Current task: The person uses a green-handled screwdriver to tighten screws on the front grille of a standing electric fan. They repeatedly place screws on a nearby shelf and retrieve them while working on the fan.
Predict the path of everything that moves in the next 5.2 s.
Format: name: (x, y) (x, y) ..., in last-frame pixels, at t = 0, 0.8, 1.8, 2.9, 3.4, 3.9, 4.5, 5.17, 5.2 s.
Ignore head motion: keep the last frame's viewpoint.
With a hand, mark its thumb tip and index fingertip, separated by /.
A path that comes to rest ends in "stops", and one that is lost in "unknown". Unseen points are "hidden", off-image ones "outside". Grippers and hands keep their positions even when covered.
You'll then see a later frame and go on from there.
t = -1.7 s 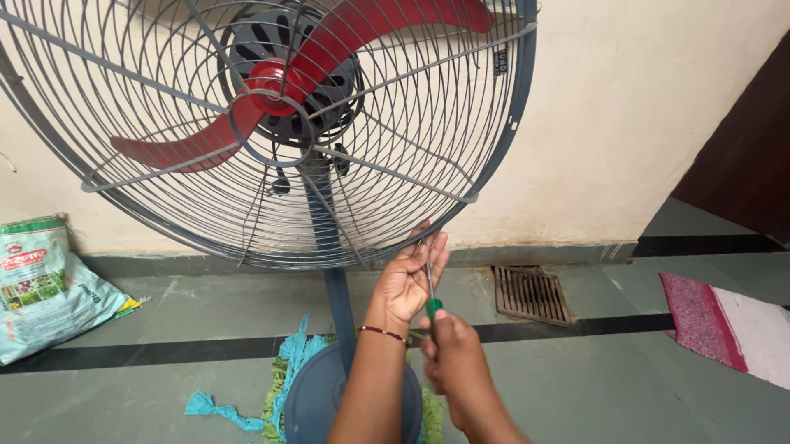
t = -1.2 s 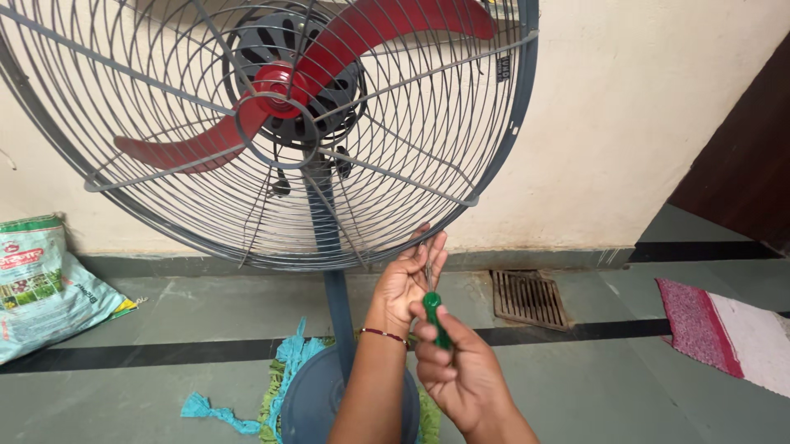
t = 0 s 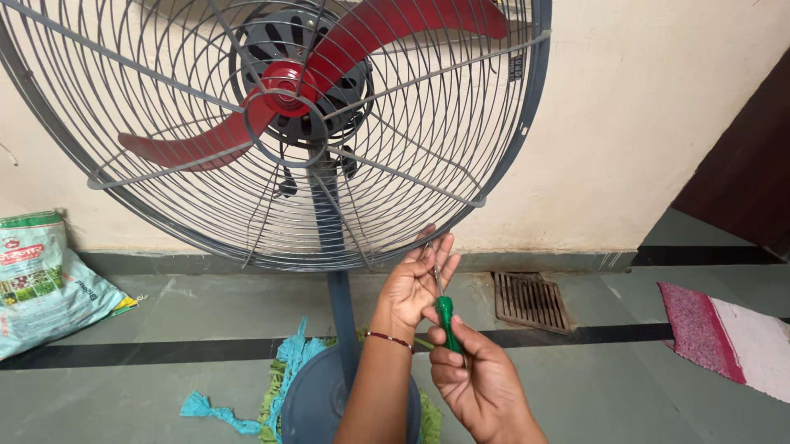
green-handled screwdriver: (444, 308) (445, 299) (461, 289) (420, 318) (451, 333) (446, 316) (461, 320) (475, 311) (476, 312)
left hand: (432, 255)/(433, 228) (432, 256)/(429, 227) (425, 238)/(425, 220) (419, 240)/(425, 227) (423, 251)/(427, 231) (416, 254)/(425, 238) (430, 249)/(429, 233) stops
right hand: (453, 319)/(428, 318) (450, 321)/(454, 305) (433, 305)/(476, 268) (420, 321)/(412, 311) (438, 341)/(449, 326) (445, 350)/(440, 326) (456, 332)/(465, 322) (475, 322)/(488, 306) (478, 318)/(493, 306)

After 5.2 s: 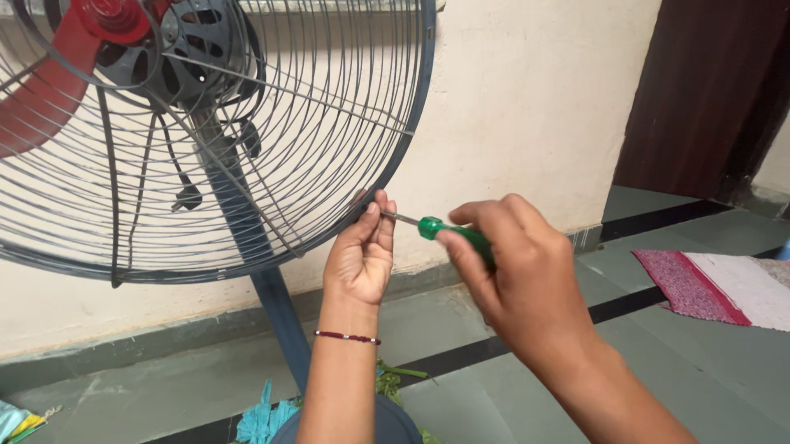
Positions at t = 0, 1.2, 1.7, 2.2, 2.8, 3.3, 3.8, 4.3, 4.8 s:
green-handled screwdriver: (437, 231) (424, 263) (418, 264) (426, 248) (431, 250) (425, 271) (428, 263) (425, 264) (420, 266)
left hand: (374, 211)/(366, 197) (378, 213)/(371, 194) (378, 213)/(371, 194) (379, 214)/(373, 194) (377, 212)/(370, 193) (391, 215)/(387, 191) (379, 220)/(370, 190) stops
right hand: (442, 236)/(458, 215) (400, 289)/(432, 237) (429, 308)/(413, 282) (451, 284)/(433, 253) (446, 281)/(448, 261) (409, 298)/(423, 247) (428, 275)/(432, 245) (424, 277)/(429, 247) (419, 284)/(420, 252)

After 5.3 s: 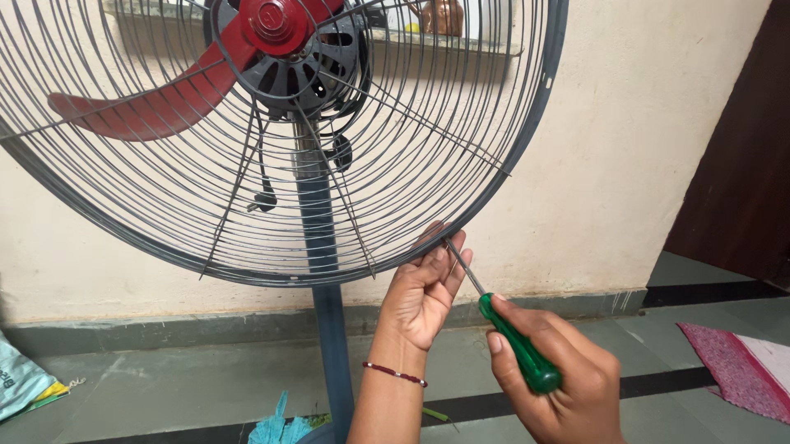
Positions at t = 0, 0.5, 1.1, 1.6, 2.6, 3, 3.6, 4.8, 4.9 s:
green-handled screwdriver: (499, 318) (483, 341) (481, 310) (496, 307) (500, 296) (490, 322) (507, 315) (512, 307) (517, 312)
small metal screw: (446, 245) (447, 250) (449, 256) (452, 253) (452, 240) (455, 247) (460, 257) stops
right hand: (492, 336)/(497, 303) (463, 369)/(463, 313) (492, 352)/(471, 333) (492, 335)/(514, 314) (511, 338)/(513, 330) (472, 357)/(519, 311) (511, 357)/(526, 331) (538, 344)/(529, 335) (532, 348)/(522, 333)

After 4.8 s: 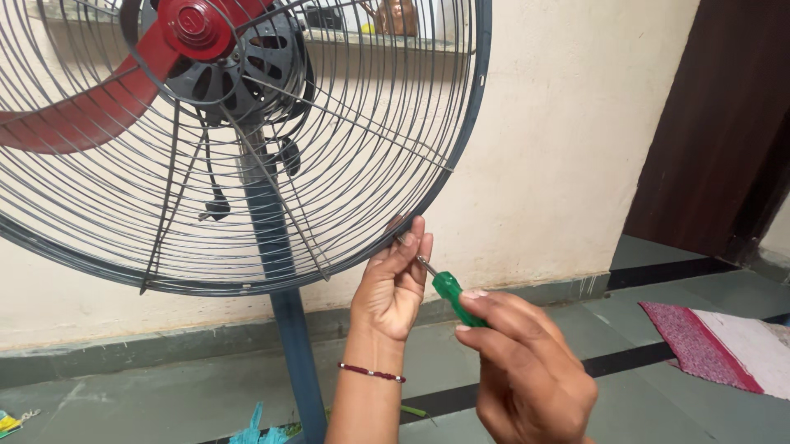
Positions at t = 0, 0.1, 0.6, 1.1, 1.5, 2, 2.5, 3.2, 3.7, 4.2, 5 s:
green-handled screwdriver: (456, 298) (459, 302) (462, 309) (459, 309) (463, 310) (464, 307) (464, 309) (460, 309) (451, 316) (447, 314) (448, 307)
right hand: (482, 332)/(469, 324) (477, 336)/(462, 322) (453, 339)/(484, 317) (450, 346)/(485, 324) (467, 342)/(488, 325) (464, 335)/(487, 320) (466, 340)/(496, 324) (466, 347)/(477, 327) (445, 357)/(469, 327) (438, 365)/(459, 332) (449, 341)/(462, 325)

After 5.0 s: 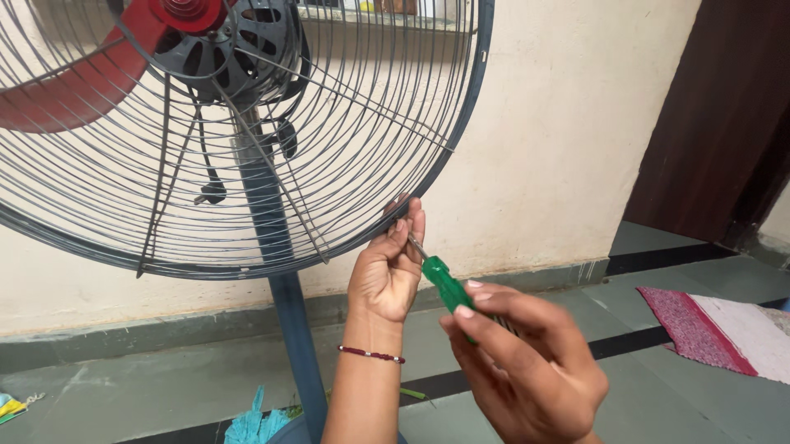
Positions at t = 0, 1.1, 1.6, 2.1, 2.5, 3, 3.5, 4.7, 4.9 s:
green-handled screwdriver: (448, 287) (449, 297) (461, 294) (459, 300) (451, 307) (450, 306) (449, 307) (457, 312) (448, 302)
left hand: (404, 224)/(403, 203) (415, 234)/(421, 239) (415, 239)/(427, 231) (414, 243)/(422, 234) (421, 237)/(421, 248) (416, 244)/(427, 236) (426, 243)/(430, 242) (429, 250)/(434, 246) (425, 253)/(434, 244)
right hand: (449, 322)/(463, 305) (457, 341)/(448, 327) (454, 332)/(459, 311) (458, 338)/(476, 310) (453, 360)/(434, 339) (441, 342)/(463, 318) (454, 344)/(432, 336) (440, 347)/(464, 324) (444, 344)/(451, 336)

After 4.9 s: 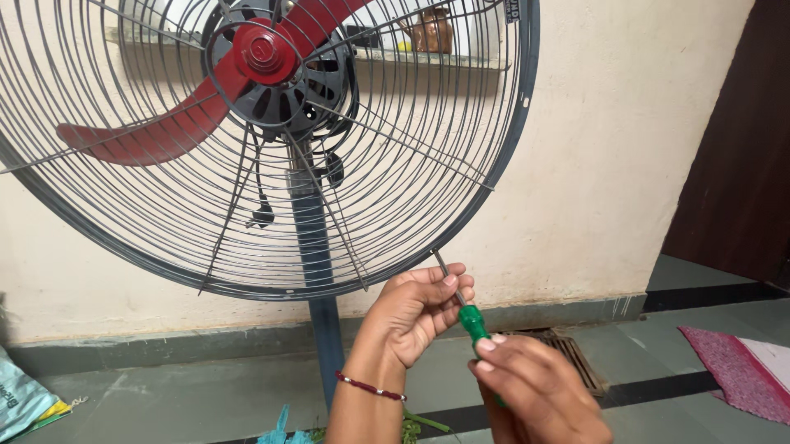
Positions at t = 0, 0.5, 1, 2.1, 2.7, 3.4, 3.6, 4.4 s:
green-handled screwdriver: (478, 329) (485, 335) (478, 337) (489, 346) (529, 305) (463, 286) (469, 279) (466, 285)
left hand: (453, 280)/(462, 272) (456, 276)/(464, 264) (460, 276)/(468, 272) (452, 278)/(459, 269) (453, 285)/(441, 289) (422, 243)/(413, 239) (425, 243)/(418, 244) (439, 251)/(428, 251)
right hand: (473, 372)/(481, 363) (465, 367)/(493, 344) (463, 371)/(476, 359) (471, 363)/(502, 340) (566, 265)/(586, 252) (421, 237)/(413, 235) (417, 240)/(415, 241) (428, 248)/(417, 250)

